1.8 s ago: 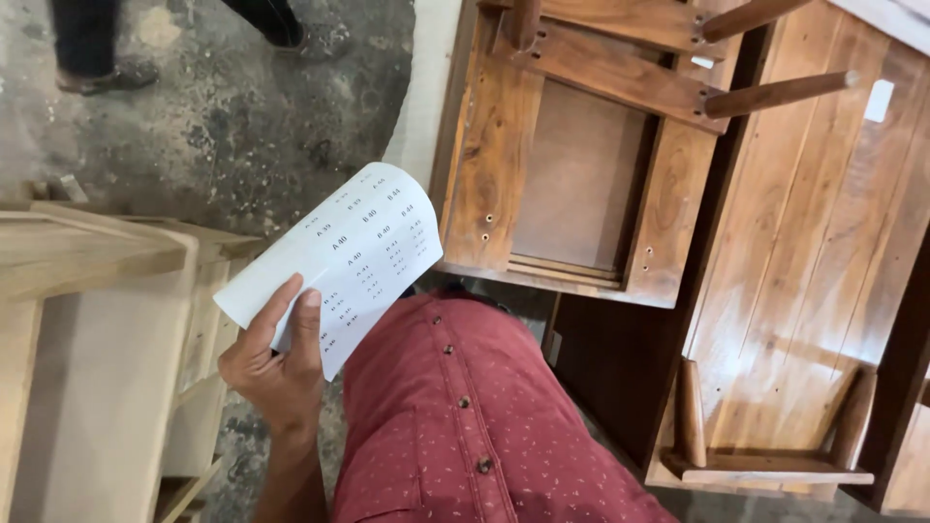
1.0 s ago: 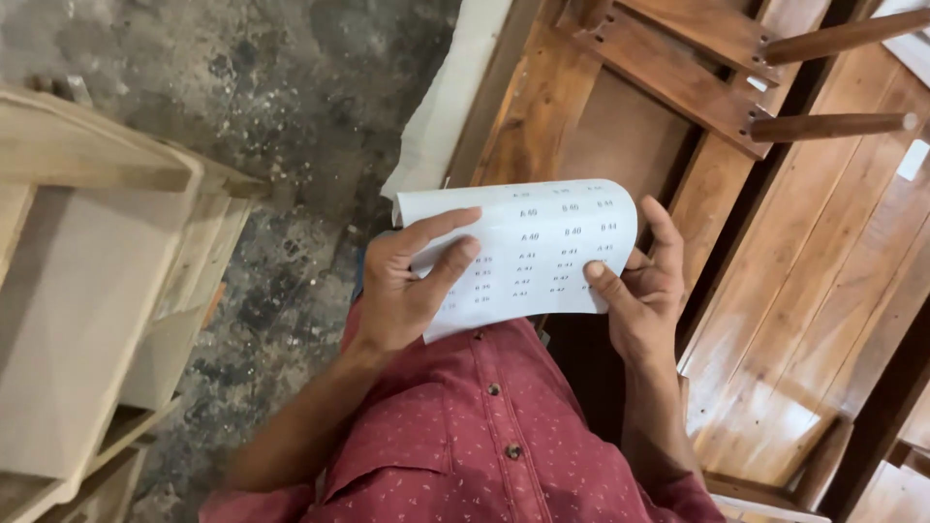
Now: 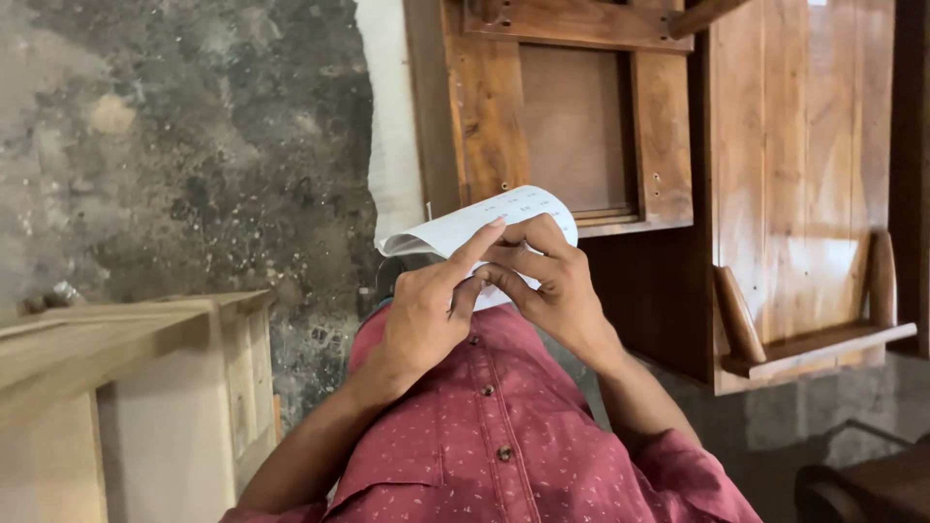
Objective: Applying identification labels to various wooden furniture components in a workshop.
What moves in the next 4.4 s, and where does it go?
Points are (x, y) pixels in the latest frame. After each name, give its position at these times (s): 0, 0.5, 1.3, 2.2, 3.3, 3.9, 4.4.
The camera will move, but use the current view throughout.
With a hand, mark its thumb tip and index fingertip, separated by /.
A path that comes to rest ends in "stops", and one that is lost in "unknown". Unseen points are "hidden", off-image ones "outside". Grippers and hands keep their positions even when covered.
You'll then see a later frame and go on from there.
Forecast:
white sheet of printed labels: (487, 232) (472, 237) (276, 269) (261, 249) (275, 248) (318, 208) (363, 208)
wooden crossbar with two legs: (578, 20) (578, 20) (578, 20) (578, 20) (578, 20) (578, 20) (572, 43)
left hand: (481, 280)/(494, 221) (446, 282)/(430, 219) (249, 301)/(176, 276) (241, 284)/(169, 249) (256, 280)/(203, 232) (303, 245)/(244, 204) (353, 247)/(287, 216)
right hand: (485, 276)/(484, 252) (484, 286)/(483, 270) (489, 185)/(497, 183) (483, 181)/(486, 189) (537, 212)/(532, 207) (601, 101)/(611, 65) (581, 56)/(578, 25)

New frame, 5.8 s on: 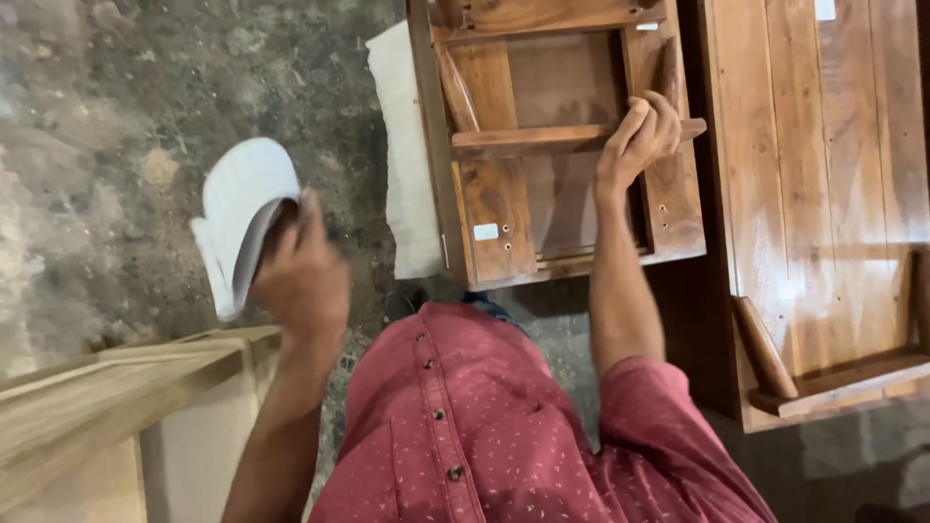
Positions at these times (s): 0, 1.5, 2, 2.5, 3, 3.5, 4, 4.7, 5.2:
white sheet of printed labels: (244, 215) (407, 86) (333, 114) (443, 227) (425, 266) (438, 270) (438, 261) stops
small white label sticker: hidden hidden hidden hidden hidden hidden (527, 197) (585, 136) (586, 142)
left hand: (326, 230)/(314, 194) (480, 126)/(450, 77) (347, 143)/(300, 120) (391, 274)/(346, 228) (432, 297)/(406, 245) (436, 301)/(415, 239) (421, 290)/(399, 234) (418, 290)/(392, 239) (416, 296)/(390, 245)
right hand: (637, 107)/(636, 98) (613, 146)/(594, 131) (637, 232)/(648, 226) (531, 289)/(529, 283) (444, 282)/(428, 263) (439, 287)/(427, 266) (554, 213)/(554, 197) (589, 138)/(605, 135) (581, 149)/(598, 129)

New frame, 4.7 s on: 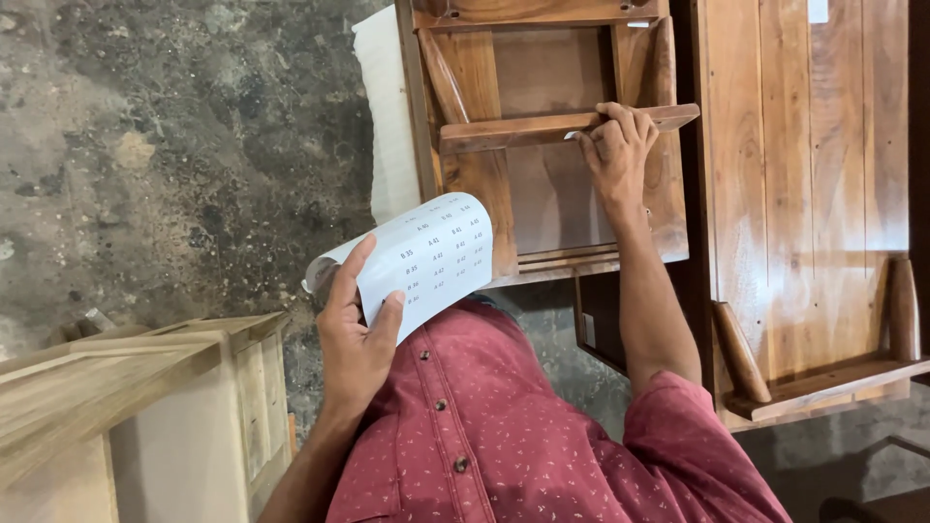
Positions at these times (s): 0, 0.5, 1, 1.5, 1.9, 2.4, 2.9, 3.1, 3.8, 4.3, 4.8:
white sheet of printed labels: (418, 261) (419, 262) (418, 247) (419, 244) (414, 245) (411, 254) (403, 267) (398, 271) (360, 276) (367, 282) (249, 294)
left hand: (397, 293)/(370, 241) (396, 298)/(369, 246) (396, 280)/(371, 226) (401, 277)/(376, 222) (395, 278)/(372, 227) (389, 286)/(366, 235) (377, 297)/(354, 247) (372, 301)/(349, 250) (335, 313)/(308, 267) (331, 321)/(305, 271) (225, 338)/(186, 293)
right hand: (579, 136)/(595, 133) (570, 146)/(589, 126) (562, 150)/(591, 125) (583, 148)/(590, 125) (565, 146)/(588, 124) (566, 150)/(588, 123) (565, 147)/(590, 125) (571, 146)/(589, 126) (575, 158)/(605, 104) (460, 252)/(480, 206) (345, 253)/(346, 228)

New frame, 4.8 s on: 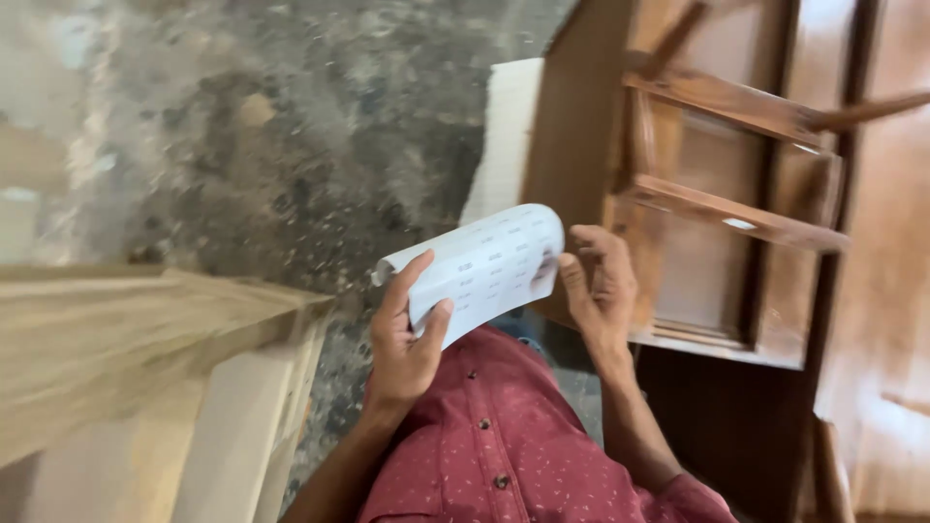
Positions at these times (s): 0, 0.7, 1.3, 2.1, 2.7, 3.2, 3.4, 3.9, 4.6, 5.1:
white sheet of printed labels: (482, 269) (375, 88) outside outside outside outside outside outside outside outside
left hand: (445, 301)/(430, 251) (376, 106)/(347, 50) outside outside outside outside outside outside outside outside
right hand: (562, 258)/(572, 237) (390, 83)/(380, 56) outside outside outside outside outside outside outside outside

